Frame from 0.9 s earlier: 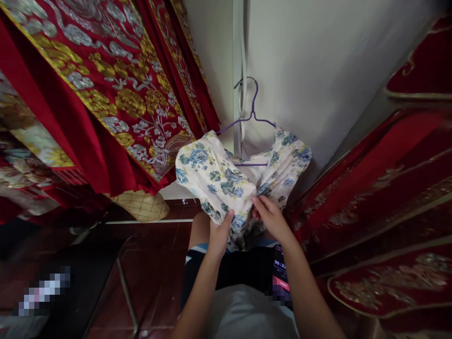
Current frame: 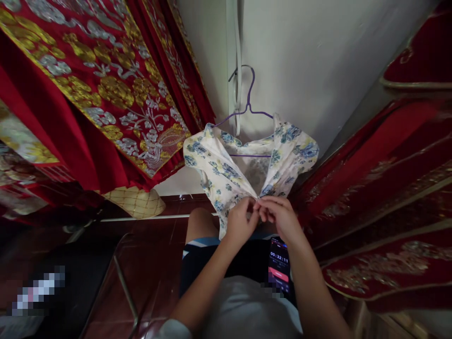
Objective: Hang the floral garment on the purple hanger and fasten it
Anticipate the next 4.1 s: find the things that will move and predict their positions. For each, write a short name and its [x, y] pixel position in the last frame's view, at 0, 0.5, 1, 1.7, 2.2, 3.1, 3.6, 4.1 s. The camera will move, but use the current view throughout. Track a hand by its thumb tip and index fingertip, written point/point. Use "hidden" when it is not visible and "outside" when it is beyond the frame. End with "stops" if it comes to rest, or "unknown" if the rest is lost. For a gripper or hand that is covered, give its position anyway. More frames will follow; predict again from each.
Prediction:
white floral garment: [244, 184] [241, 169] [246, 181] [233, 179] [242, 182] [247, 218] [249, 220] [236, 189]
left hand: [257, 210]/[259, 211] [256, 217]/[257, 217] [242, 152]/[243, 137] [212, 118]/[211, 125] unknown
right hand: [257, 200]/[255, 209] [258, 134]/[256, 140] [250, 142]/[248, 151] [247, 158]/[249, 168] [245, 183]/[247, 194] [253, 190]/[250, 196] [244, 205]/[241, 197] [250, 147]/[248, 147]

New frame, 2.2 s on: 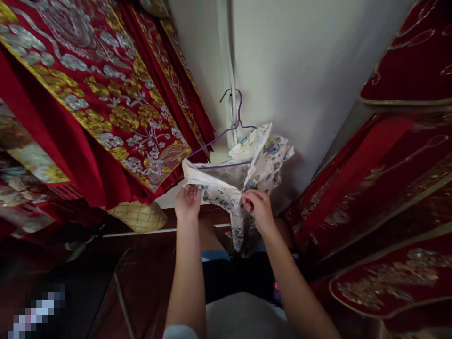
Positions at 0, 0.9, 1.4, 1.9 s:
white floral garment: [242, 193] [248, 228] [250, 230] [237, 199]
right hand: [244, 194]/[246, 204] [253, 200]/[250, 206] [244, 215]/[240, 207] [248, 158]/[246, 158]

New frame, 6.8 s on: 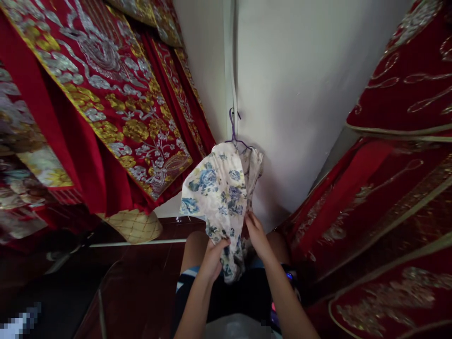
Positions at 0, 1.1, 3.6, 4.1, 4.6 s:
white floral garment: [226, 198] [226, 190] [243, 253] [251, 231] [225, 211]
left hand: [230, 238]/[225, 226] [239, 225]/[241, 224] [245, 224]/[249, 229] [224, 238]/[219, 247] [194, 203]/[195, 205]
right hand: [243, 213]/[241, 219] [237, 206]/[233, 212] [249, 216]/[235, 229] [266, 212]/[268, 204] [244, 174]/[239, 168]

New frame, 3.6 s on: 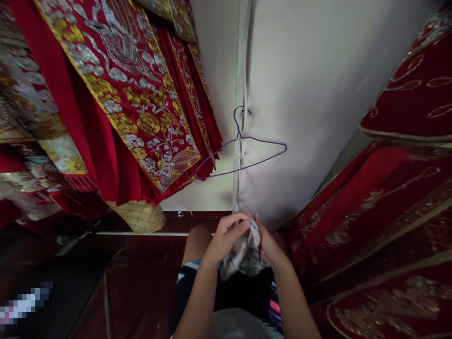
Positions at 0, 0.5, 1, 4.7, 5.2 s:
white floral garment: [246, 250] [254, 230] [229, 208] [183, 272] [247, 212]
purple wire hanger: [239, 148] [239, 148] [239, 148] [184, 212] [263, 158]
left hand: [250, 221]/[253, 227] [227, 235]/[221, 243] [199, 198]/[200, 201] unknown
right hand: [253, 215]/[239, 226] [271, 212]/[273, 204] [250, 173]/[245, 167] [260, 202]/[255, 211] [337, 179]/[331, 180]

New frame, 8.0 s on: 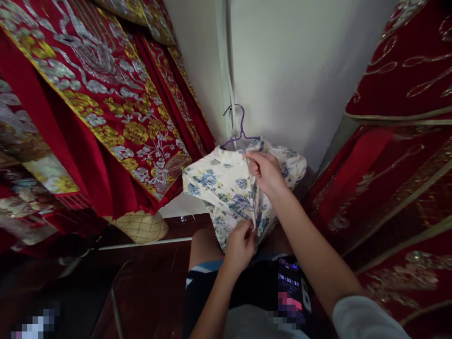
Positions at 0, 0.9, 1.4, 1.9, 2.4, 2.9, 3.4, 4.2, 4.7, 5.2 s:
white floral garment: [239, 190] [240, 198] [244, 193] [266, 191] [267, 199] [247, 254] [234, 234] [255, 219] [226, 204] [237, 198]
left hand: [253, 232]/[253, 237] [223, 148]/[225, 152] [182, 178]/[183, 172] [218, 198]/[219, 199] [238, 205]/[239, 210] [254, 217]/[256, 221] [273, 232]/[279, 232] [220, 224]/[214, 223] [193, 190]/[194, 196] [210, 162]/[209, 164]
right hand: [246, 152]/[246, 159] [240, 178]/[244, 183] [240, 217]/[243, 222] [262, 214]/[265, 222] [259, 223]/[262, 230] [241, 242]/[238, 241] [258, 239]/[252, 230] [275, 187]/[281, 184] [245, 167]/[244, 169] [257, 172]/[261, 178]

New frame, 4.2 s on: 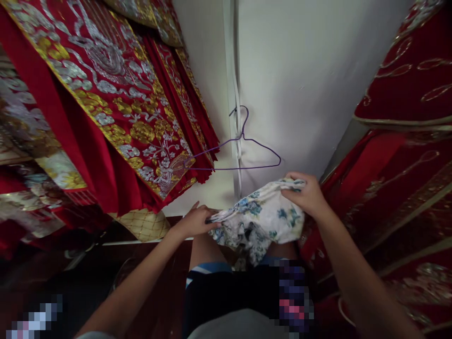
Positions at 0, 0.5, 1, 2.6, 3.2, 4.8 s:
white floral garment: [258, 221] [229, 205] [240, 199] [256, 194] [268, 192] [237, 206]
purple wire hanger: [239, 148] [239, 148] [239, 148] [247, 142] [260, 135] [240, 151]
left hand: [222, 225]/[216, 224] [196, 191]/[197, 196] [214, 163]/[213, 165] [201, 175]/[197, 166] [228, 175]/[207, 141] [224, 245]/[231, 230]
right hand: [279, 190]/[285, 187] [249, 168]/[247, 171] [261, 174]/[265, 180] [319, 157]/[299, 160] [350, 185]/[334, 184] [254, 223]/[257, 225]

